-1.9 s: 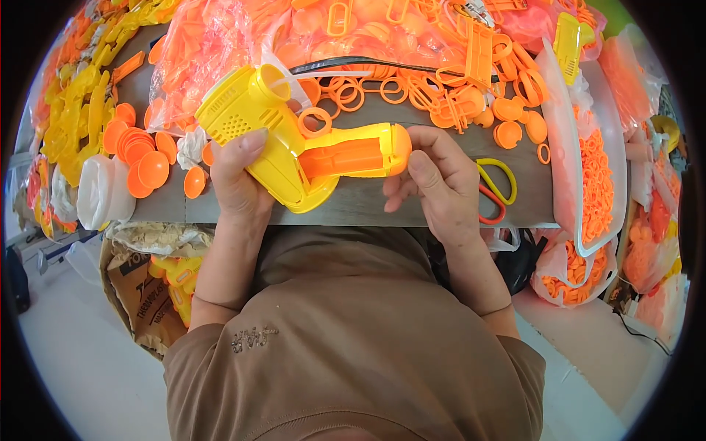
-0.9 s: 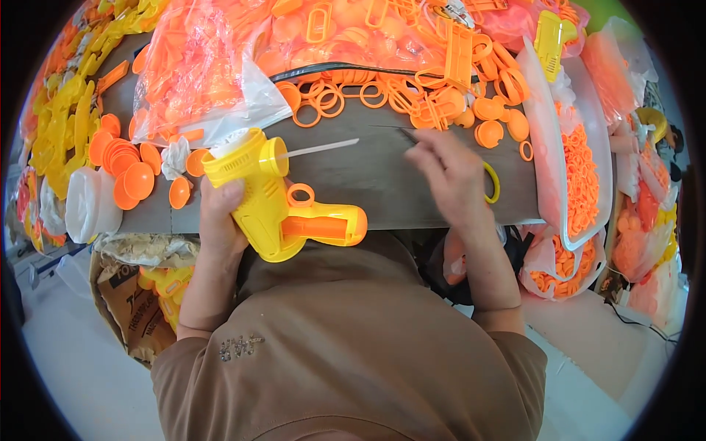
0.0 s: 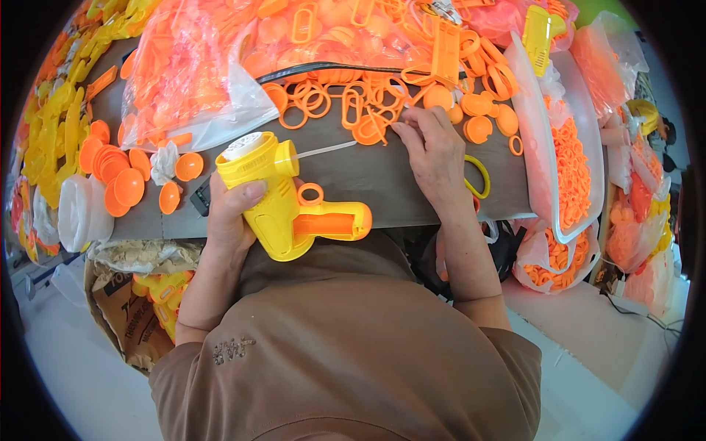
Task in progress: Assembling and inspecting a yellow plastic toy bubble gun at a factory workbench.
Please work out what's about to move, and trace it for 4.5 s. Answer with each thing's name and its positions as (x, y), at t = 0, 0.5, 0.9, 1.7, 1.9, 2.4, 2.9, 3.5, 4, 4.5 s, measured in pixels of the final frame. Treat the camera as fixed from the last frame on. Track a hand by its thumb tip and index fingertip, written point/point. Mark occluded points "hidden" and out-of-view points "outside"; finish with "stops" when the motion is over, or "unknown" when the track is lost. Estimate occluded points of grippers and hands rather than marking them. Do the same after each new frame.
yellow toy bubble gun: (271, 201) (285, 196) (288, 200) (295, 209) (295, 215) (291, 260) (298, 203) (342, 206) (338, 202) (339, 191)
small orange collar ring: (516, 144) (507, 144) (454, 144) (319, 181) (325, 192) (344, 260) (342, 180) (388, 198) (376, 191) (372, 198)
large orange nozzle ring: hidden hidden hidden hidden hidden hidden hidden (450, 70) (440, 44) (365, 127)
large orange nozzle ring: hidden hidden hidden hidden hidden hidden hidden (433, 67) (408, 67) (400, 88)
left hand: (258, 187)/(271, 143) (270, 186)/(288, 135) (278, 188)/(300, 144) (311, 212)/(297, 154) (316, 229)/(297, 161) (313, 303)/(304, 216) (307, 219)/(303, 152) (368, 230)/(358, 126) (366, 218)/(355, 123) (370, 214)/(359, 103)
right hand: (403, 125)/(410, 122) (504, 145)/(511, 147) (472, 146)/(463, 128) (342, 194)/(335, 157) (344, 204)/(338, 170) (347, 270)/(355, 259) (504, 73)/(508, 60) (445, 89)/(455, 56) (414, 50)/(439, 21) (398, 145)/(373, 110)

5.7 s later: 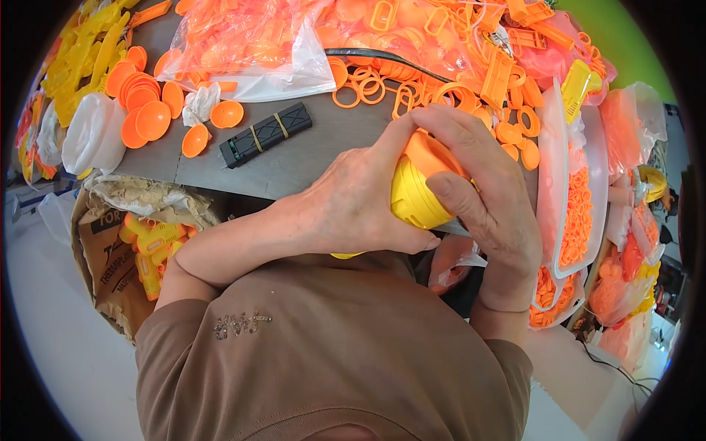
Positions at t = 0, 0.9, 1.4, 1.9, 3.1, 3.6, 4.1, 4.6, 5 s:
yellow toy bubble gun: (410, 198) (373, 220) (358, 224) (354, 228) (369, 176) (351, 161) (359, 167) (358, 150) (339, 115)
small orange collar ring: hidden (413, 236) (396, 236) hidden (414, 225) (393, 205) (401, 203) (404, 188) (391, 155)
large orange nozzle ring: (437, 158) (403, 197) (377, 193) (372, 196) (470, 179) (441, 154) (437, 156) (440, 135) (422, 101)
short orange trim strip: (224, 86) (224, 86) (224, 86) (224, 86) (224, 86) (224, 86) (224, 86) (258, 80) (298, 76)
left hand: (426, 240)/(428, 121) (385, 255)/(413, 186) (377, 244)/(388, 161) (374, 244)/(376, 178) (334, 178)/(330, 135) (314, 162)/(319, 131) (222, 86)/(222, 86) (216, 93)/(226, 80) (269, 69)/(261, 60)
right hand: (429, 181)/(430, 119) (428, 235)/(388, 188) (392, 227)/(384, 187) (377, 231)/(390, 200) (464, 180)/(446, 135) (441, 157)/(424, 127) (431, 152)/(419, 130) (434, 133)/(418, 108) (406, 103)/(406, 74)

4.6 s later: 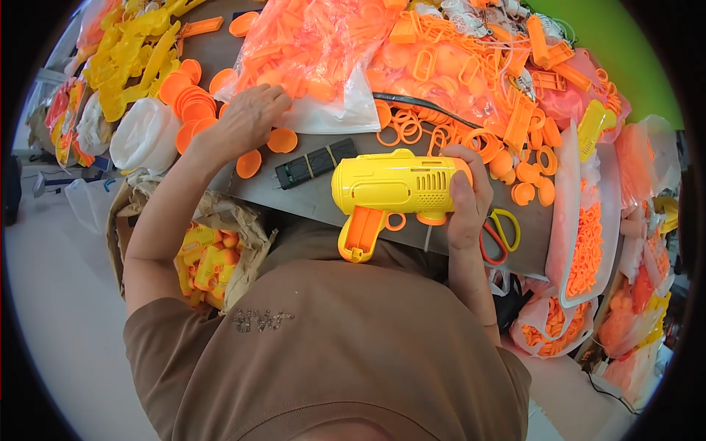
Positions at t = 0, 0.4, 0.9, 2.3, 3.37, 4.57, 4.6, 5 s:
yellow toy bubble gun: (395, 185) (382, 156) (379, 155) (397, 133) (377, 161) (364, 107) (365, 105) (377, 184)
small orange collar ring: (431, 219) (423, 192) (417, 187) (429, 167) (402, 202) (402, 146) (402, 144) (393, 216)
large orange nozzle ring: (463, 176) (450, 148) (433, 142) (464, 127) (456, 174) (439, 112) (436, 111) (429, 192)
short orange trim strip: (312, 115) (351, 116) (372, 127) hidden (373, 132) hidden hidden (375, 158)
orange dome cap: (210, 134) (210, 134) (210, 134) (210, 133) (310, 149) (299, 103) (300, 100) hidden
left hand: (269, 118)/(279, 108) (330, 114)/(323, 104) (353, 138)/(371, 115) (204, 127)/(195, 122) (341, 159)/(345, 109) (294, 54)/(355, 71) (288, 55)/(353, 69) (355, 203)/(360, 145)
right hand: (458, 175)/(447, 152) (438, 150)/(439, 124) (412, 146)/(424, 119) (473, 119)/(454, 104) (431, 196)/(454, 143) (470, 86)/(424, 81) (462, 88)/(424, 81) (409, 200)/(415, 170)

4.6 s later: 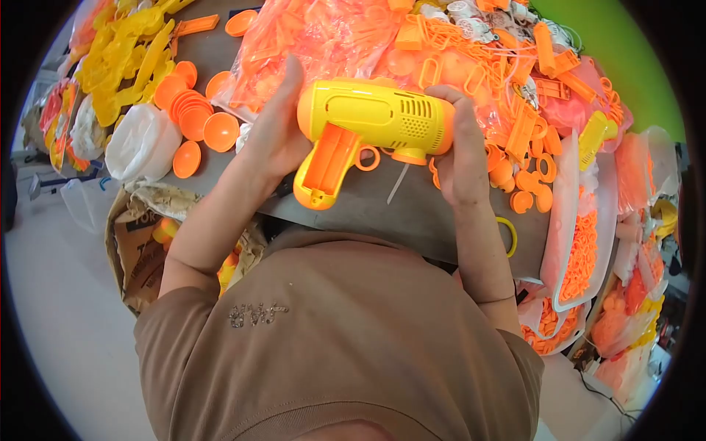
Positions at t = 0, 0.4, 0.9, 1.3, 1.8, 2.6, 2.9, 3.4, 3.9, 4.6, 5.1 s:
yellow toy bubble gun: (372, 117) (379, 195) (397, 166) (392, 165) (371, 163) (391, 171) (388, 169) (390, 168) (390, 168) (390, 167) (404, 168)
small orange collar ring: (408, 159) (394, 226) (422, 196) (417, 194) hidden hidden (418, 197) stops
large orange nozzle ring: (445, 127) (426, 205) (441, 172) (434, 169) (433, 170) (431, 171) (425, 173) (425, 173) (427, 173) (429, 173) (442, 172)
short orange trim strip: hidden (378, 168) (394, 142) (387, 141) hidden hidden (382, 144) (385, 143) (385, 143) (386, 142) (402, 141)
orange oval trim loop: (473, 78) (473, 78) (473, 78) (472, 84) hidden hidden (368, 172) (369, 170) (369, 170) (370, 170) (392, 168)
yellow printed sticker: hidden hidden hidden hidden hidden hidden hidden hidden hidden (535, 165) (529, 124)
yellow printed sticker: hidden hidden hidden hidden hidden hidden hidden hidden hidden (545, 166) (548, 122)
left hand: (291, 62)/(360, 77) (358, 213)/(364, 154) (375, 186)/(374, 143) (366, 184)/(366, 143) (365, 188)/(362, 141) (352, 169)/(359, 143) stops
right hand: (473, 105)/(432, 93) (412, 210)/(418, 179) (479, 110)/(482, 97) (478, 83)/(477, 75) (407, 162)/(403, 154) (369, 173)/(375, 166) (488, 164)/(492, 156) (524, 195)/(528, 186) (511, 175)/(511, 163) (546, 172)/(551, 169) (548, 132)/(542, 133)

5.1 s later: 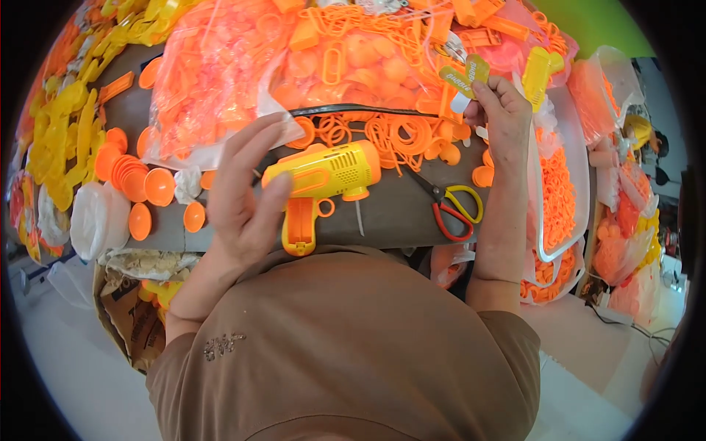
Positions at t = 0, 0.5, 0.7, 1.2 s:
yellow printed sticker: (456, 80) (360, 95) (348, 107) (330, 119)
yellow printed sticker: (477, 72) (380, 73) (378, 84) (473, 139)
left hand: (287, 175)/(277, 126) (350, 115)/(352, 92) (334, 100)/(352, 105) (320, 103)/(335, 119)
right hand: (479, 82)/(473, 85) (389, 87)/(382, 94) (386, 99)/(379, 102) (477, 138)/(477, 144)

